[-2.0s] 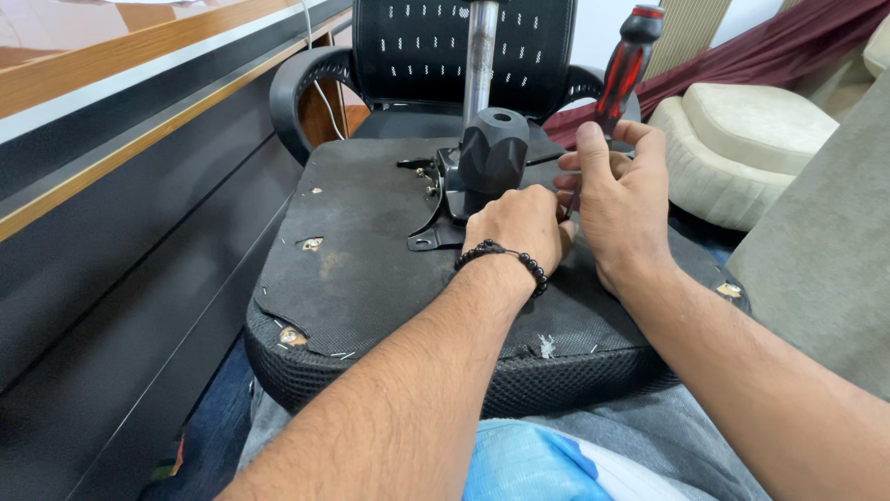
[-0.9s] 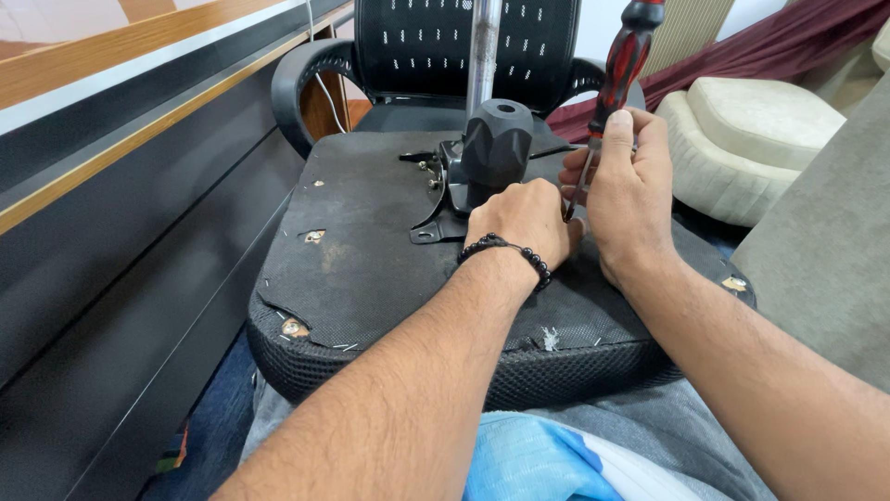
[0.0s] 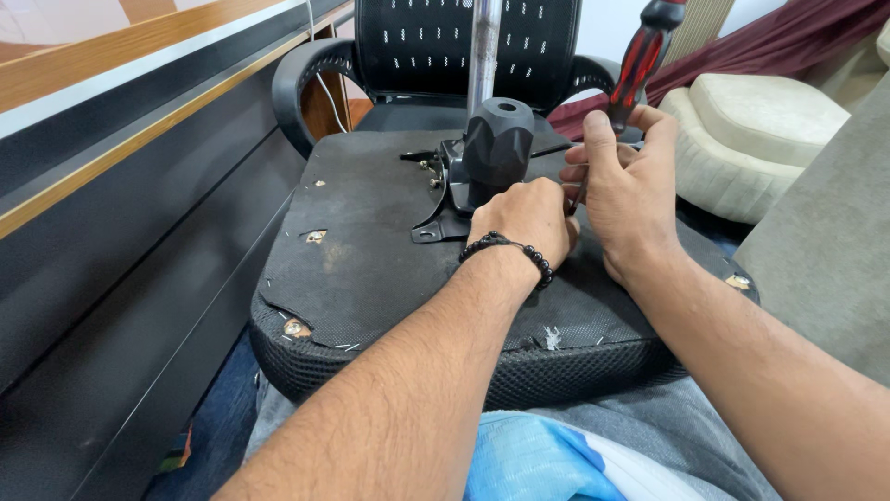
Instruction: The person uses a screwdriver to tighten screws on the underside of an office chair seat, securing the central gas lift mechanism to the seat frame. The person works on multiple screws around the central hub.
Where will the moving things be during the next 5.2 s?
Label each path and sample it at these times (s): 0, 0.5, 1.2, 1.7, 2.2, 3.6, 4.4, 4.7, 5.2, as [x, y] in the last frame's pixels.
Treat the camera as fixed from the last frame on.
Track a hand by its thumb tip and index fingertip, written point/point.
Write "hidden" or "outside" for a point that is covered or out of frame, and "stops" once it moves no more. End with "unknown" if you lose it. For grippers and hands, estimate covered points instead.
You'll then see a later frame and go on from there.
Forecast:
red and black screwdriver: [623, 97] [622, 97] [633, 98] [646, 103] [627, 98] [606, 96] [632, 101] [615, 98] [607, 98]
right hand: [595, 118]/[616, 114] [621, 119]/[611, 116] [618, 117]/[618, 124] [623, 118]/[622, 118] [609, 117]/[601, 111] [588, 118]/[609, 109] [603, 125]/[622, 122] [615, 124]/[613, 113] [605, 119]/[599, 111]

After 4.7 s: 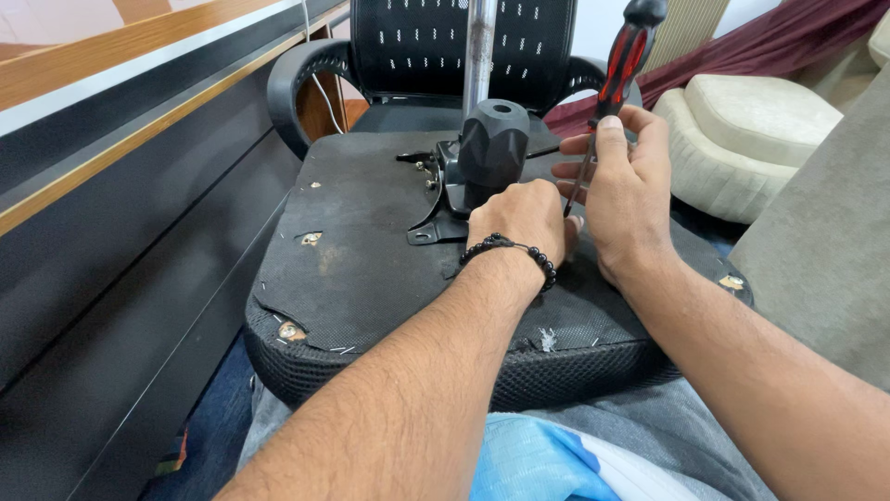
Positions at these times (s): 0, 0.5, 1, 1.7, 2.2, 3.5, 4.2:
right hand: [610, 125]/[609, 114] [601, 120]/[595, 112] [598, 119]/[596, 110] [598, 120]/[588, 112] [597, 121]/[610, 114] [625, 114]/[611, 116] [611, 120]/[610, 118]

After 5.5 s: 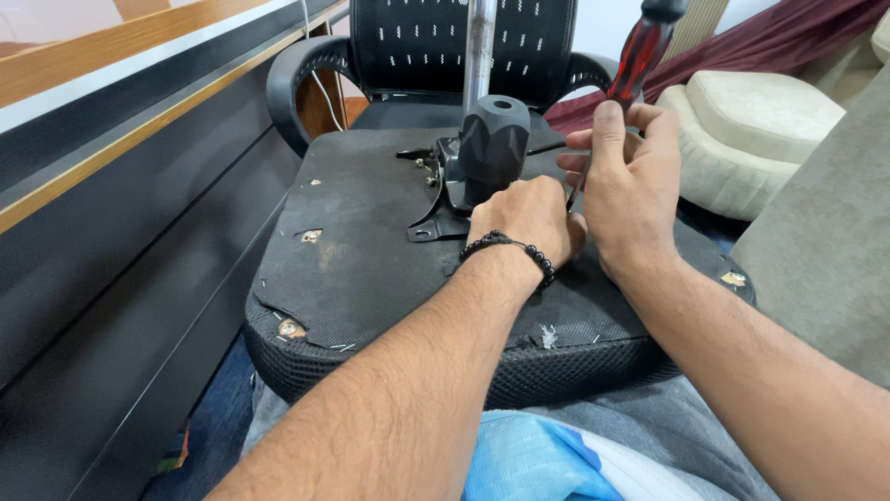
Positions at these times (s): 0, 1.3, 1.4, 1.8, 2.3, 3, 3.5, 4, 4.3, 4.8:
red and black screwdriver: [622, 93] [599, 92] [601, 93] [617, 94] [630, 96] [617, 93] [619, 92] [629, 94] [619, 94] [630, 94]
right hand: [606, 109]/[611, 113] [599, 115]/[602, 109] [590, 114]/[605, 108] [613, 110]/[606, 110] [602, 112]/[622, 110] [599, 116]/[616, 110] [625, 113]/[617, 105] [626, 107]/[601, 111] [621, 107]/[625, 109] [635, 105]/[604, 116]

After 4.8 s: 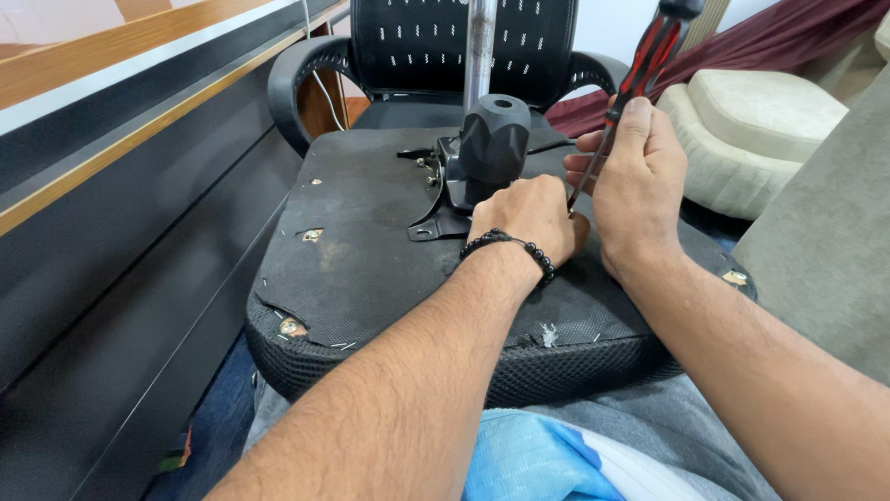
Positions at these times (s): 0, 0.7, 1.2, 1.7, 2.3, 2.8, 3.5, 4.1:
red and black screwdriver: [630, 92] [607, 88] [612, 90] [612, 89] [620, 89] [629, 90] [621, 89] [636, 94]
right hand: [635, 102]/[604, 114] [600, 109]/[610, 104] [613, 102]/[594, 118] [603, 111]/[586, 112] [611, 105]/[614, 111] [603, 109]/[625, 105] [613, 108]/[611, 100] [622, 117]/[632, 101]

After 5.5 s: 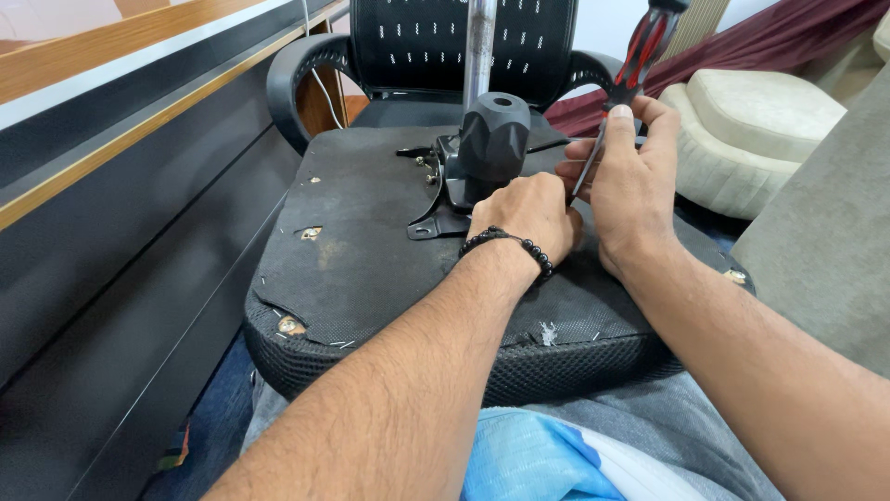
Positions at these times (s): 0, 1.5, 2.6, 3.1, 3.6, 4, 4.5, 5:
red and black screwdriver: [623, 89] [616, 88] [615, 87] [610, 89] [628, 85] [648, 92] [651, 83] [635, 74]
left hand: [571, 218]/[556, 211] [578, 216]/[552, 212] [573, 217]/[554, 211] [577, 212]/[553, 205] [569, 211]/[555, 212] [574, 215]/[551, 211] [571, 211]/[561, 209] [553, 198]/[552, 199]
right hand: [620, 112]/[624, 102] [611, 109]/[602, 99] [595, 109]/[613, 101] [622, 106]/[590, 121] [614, 103]/[607, 95] [617, 107]/[618, 103] [617, 105]/[625, 104] [607, 91]/[591, 112]

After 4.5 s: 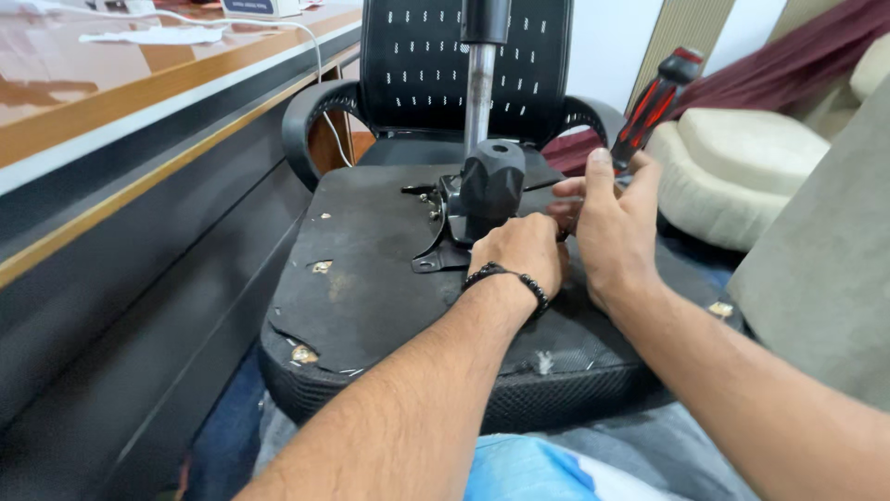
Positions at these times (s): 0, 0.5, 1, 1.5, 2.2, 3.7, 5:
red and black screwdriver: [630, 138] [615, 130] [613, 133] [602, 133] [580, 143] [595, 136] [578, 135]
left hand: [560, 249]/[551, 247] [542, 237]/[542, 238] [551, 249]/[546, 244] [544, 257]/[539, 251] [553, 246]/[545, 251] [550, 250]/[535, 252] [551, 250]/[530, 249]
right hand: [600, 156]/[607, 155] [590, 144]/[577, 161] [610, 150]/[596, 152] [603, 151]/[600, 155] [560, 157]/[557, 146] [588, 157]/[578, 151] [559, 180]/[553, 182]

